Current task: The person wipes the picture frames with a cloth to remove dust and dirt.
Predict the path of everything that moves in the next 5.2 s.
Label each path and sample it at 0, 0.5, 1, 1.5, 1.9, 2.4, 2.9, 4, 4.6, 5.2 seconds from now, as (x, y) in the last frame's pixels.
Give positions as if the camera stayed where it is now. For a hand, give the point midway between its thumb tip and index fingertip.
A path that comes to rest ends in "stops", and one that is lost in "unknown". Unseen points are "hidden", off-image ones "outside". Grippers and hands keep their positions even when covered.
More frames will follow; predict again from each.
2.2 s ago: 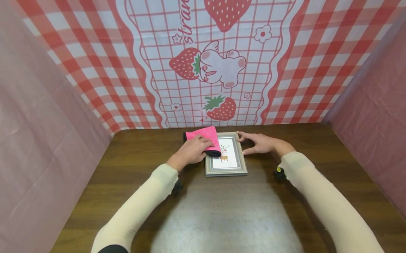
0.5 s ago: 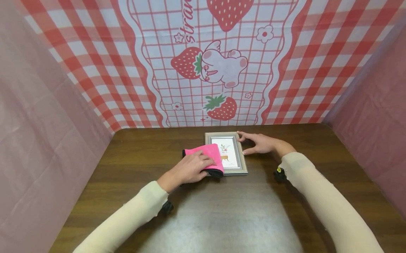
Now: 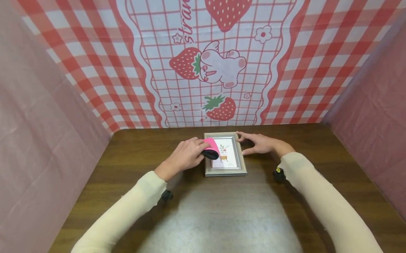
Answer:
pink cloth with black trim: (208, 148) (198, 141) (198, 134) (199, 140) (199, 141) (199, 147) (199, 155) (198, 172) (198, 166) (200, 151)
left hand: (210, 151) (199, 140) (199, 133) (202, 134) (203, 135) (203, 139) (203, 146) (203, 165) (205, 156) (204, 144)

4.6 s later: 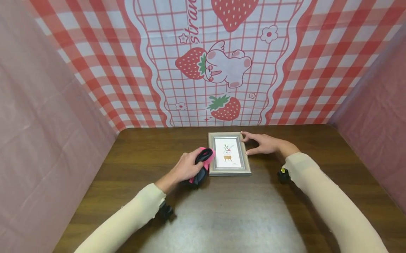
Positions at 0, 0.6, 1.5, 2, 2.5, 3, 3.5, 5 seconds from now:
pink cloth with black trim: (202, 165) (204, 151) (204, 144) (204, 153) (203, 165) (203, 172) (202, 169) (205, 139)
left hand: (209, 156) (208, 144) (209, 138) (210, 145) (208, 159) (208, 166) (209, 159) (209, 133)

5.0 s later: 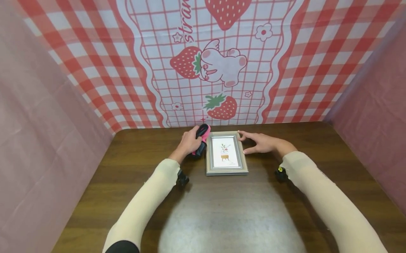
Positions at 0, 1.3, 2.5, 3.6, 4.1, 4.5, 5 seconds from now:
pink cloth with black trim: (202, 139) (208, 166) (232, 180) (239, 197) stops
left hand: (206, 133) (218, 174) (247, 191) (249, 205) (239, 189) (225, 178) (211, 164)
right hand: (242, 142) (243, 142) (243, 141) (242, 144) (244, 143) (246, 147) (246, 156)

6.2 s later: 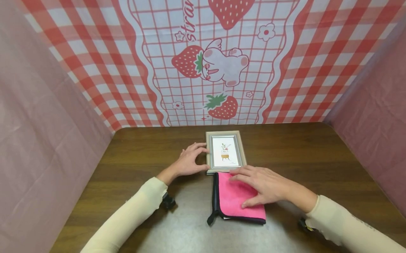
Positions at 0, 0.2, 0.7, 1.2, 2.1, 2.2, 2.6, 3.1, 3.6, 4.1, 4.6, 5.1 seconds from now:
pink cloth with black trim: (239, 197) (239, 197) (239, 197) (237, 194) (234, 193) (234, 193) (235, 184) (238, 171) (241, 158) (243, 151) (240, 159) (241, 163)
right hand: (237, 192) (236, 197) (237, 211) (237, 202) (235, 197) (236, 196) (239, 188) (244, 174) (249, 162) (251, 154) (247, 163) (245, 169)

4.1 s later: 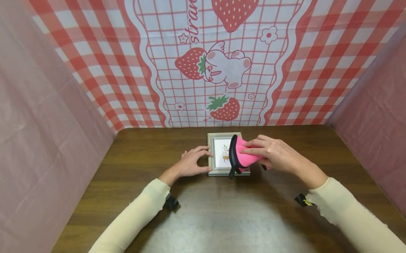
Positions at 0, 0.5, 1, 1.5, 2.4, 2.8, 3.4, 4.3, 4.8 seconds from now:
pink cloth with black trim: (245, 153) (242, 160) (243, 164) (244, 165) (243, 160) (241, 151) (237, 138) (238, 140) (241, 148)
right hand: (253, 155) (248, 164) (247, 170) (248, 171) (247, 165) (245, 156) (241, 140) (241, 143) (243, 152)

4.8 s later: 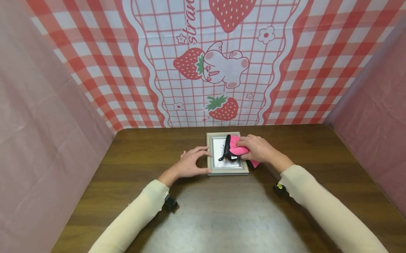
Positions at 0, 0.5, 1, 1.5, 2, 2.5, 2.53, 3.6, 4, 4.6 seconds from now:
pink cloth with black trim: (239, 148) (242, 158) (242, 161) (242, 157) (239, 145) (237, 138) (237, 138) (239, 140) (240, 147) (243, 159)
right hand: (241, 152) (243, 162) (244, 167) (243, 160) (241, 148) (239, 140) (239, 140) (241, 143) (242, 149) (245, 164)

